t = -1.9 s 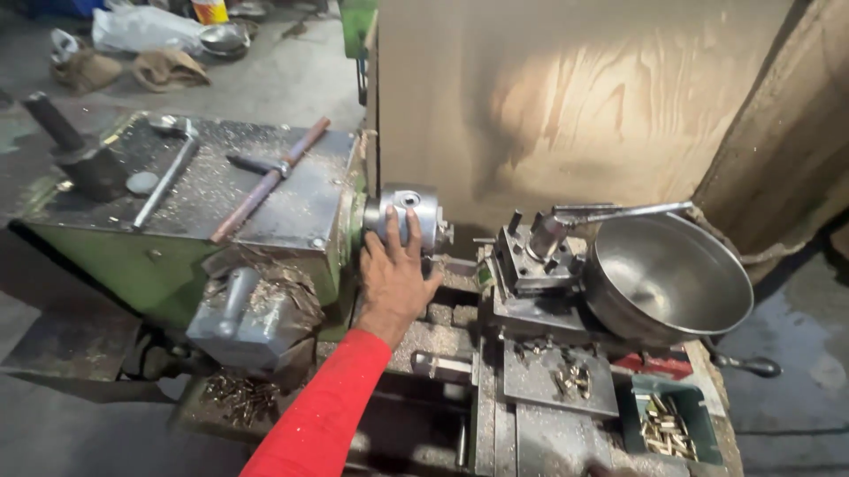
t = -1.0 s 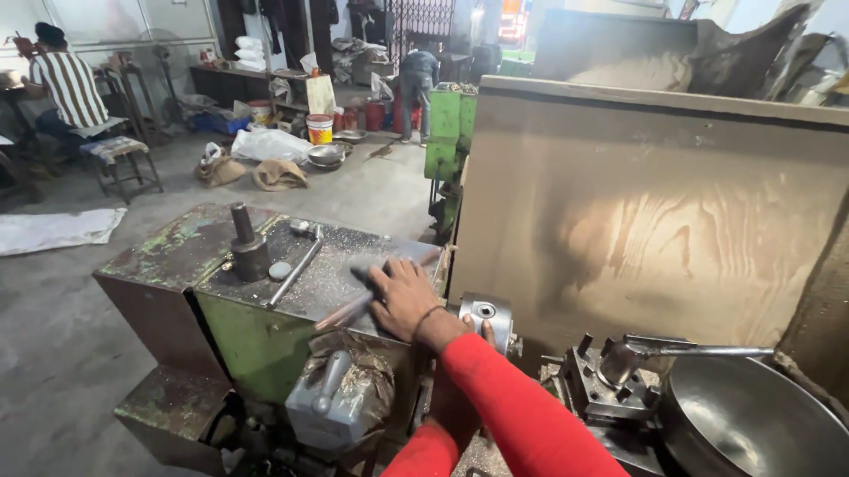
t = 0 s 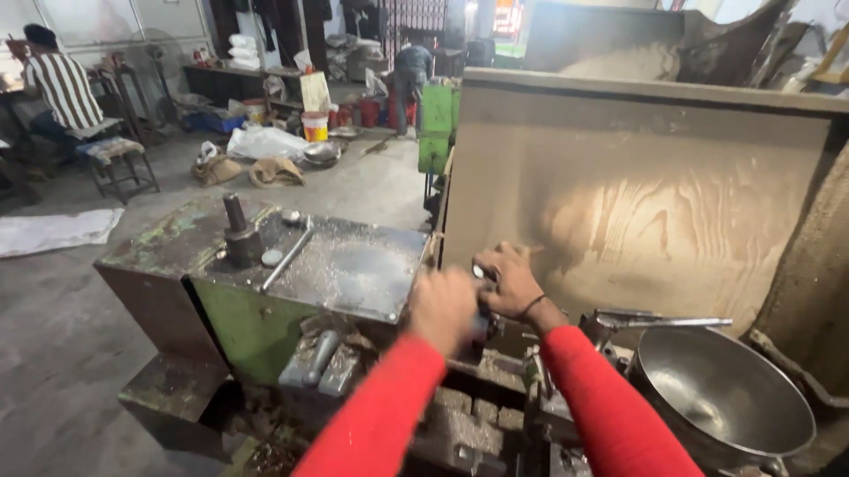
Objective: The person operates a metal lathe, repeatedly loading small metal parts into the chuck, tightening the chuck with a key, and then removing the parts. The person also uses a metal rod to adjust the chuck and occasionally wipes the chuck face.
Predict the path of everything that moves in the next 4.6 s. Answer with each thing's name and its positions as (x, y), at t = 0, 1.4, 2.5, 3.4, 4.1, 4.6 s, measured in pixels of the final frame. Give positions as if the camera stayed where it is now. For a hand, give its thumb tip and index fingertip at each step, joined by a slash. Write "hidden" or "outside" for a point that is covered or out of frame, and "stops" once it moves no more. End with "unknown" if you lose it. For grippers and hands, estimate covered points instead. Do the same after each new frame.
T-handle chuck key: (478, 272) (470, 281) (457, 296) (473, 269) (471, 269) (480, 274)
small brass fitting: (505, 335) (505, 335) (516, 381) hidden hidden hidden
small brass fitting: hidden hidden outside (508, 399) (493, 343) (491, 342)
left hand: (479, 289)/(460, 287) (479, 285)/(462, 277) (529, 402)/(531, 378) (475, 284)/(464, 256) (475, 285)/(462, 248) (490, 293)/(476, 267)
right hand: (479, 291)/(482, 270) outside outside (514, 407)/(514, 391) (508, 343)/(504, 339) (499, 339)/(498, 334)

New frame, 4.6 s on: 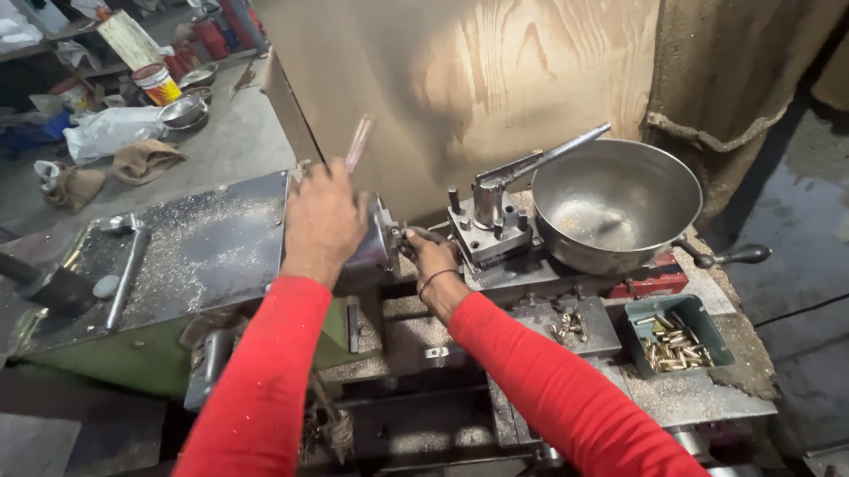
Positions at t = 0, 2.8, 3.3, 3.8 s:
T-handle chuck key: (338, 183) (218, 247) stops
grey switch lever: (215, 358) hidden (229, 329) (240, 332)
left hand: (356, 199)/(330, 178) (238, 337)/(218, 316) (235, 328)/(213, 314) (324, 346)/(275, 323)

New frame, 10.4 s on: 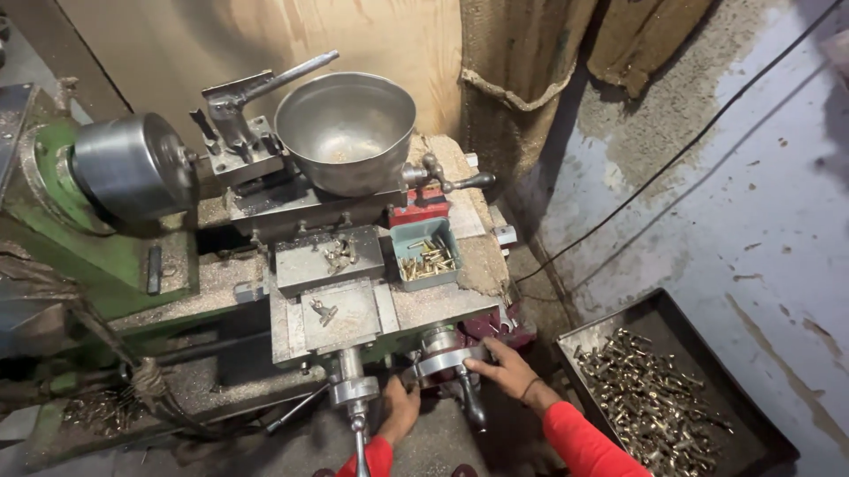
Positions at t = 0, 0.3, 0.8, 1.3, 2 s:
left hand: (416, 384)/(404, 379) (426, 385)/(416, 358) (427, 396)/(400, 357) (420, 395)/(419, 380) (419, 381)/(403, 360)
right hand: (470, 363)/(484, 339) (447, 370)/(476, 335) (425, 381)/(455, 342) (464, 365)/(476, 345) (449, 370)/(483, 341)

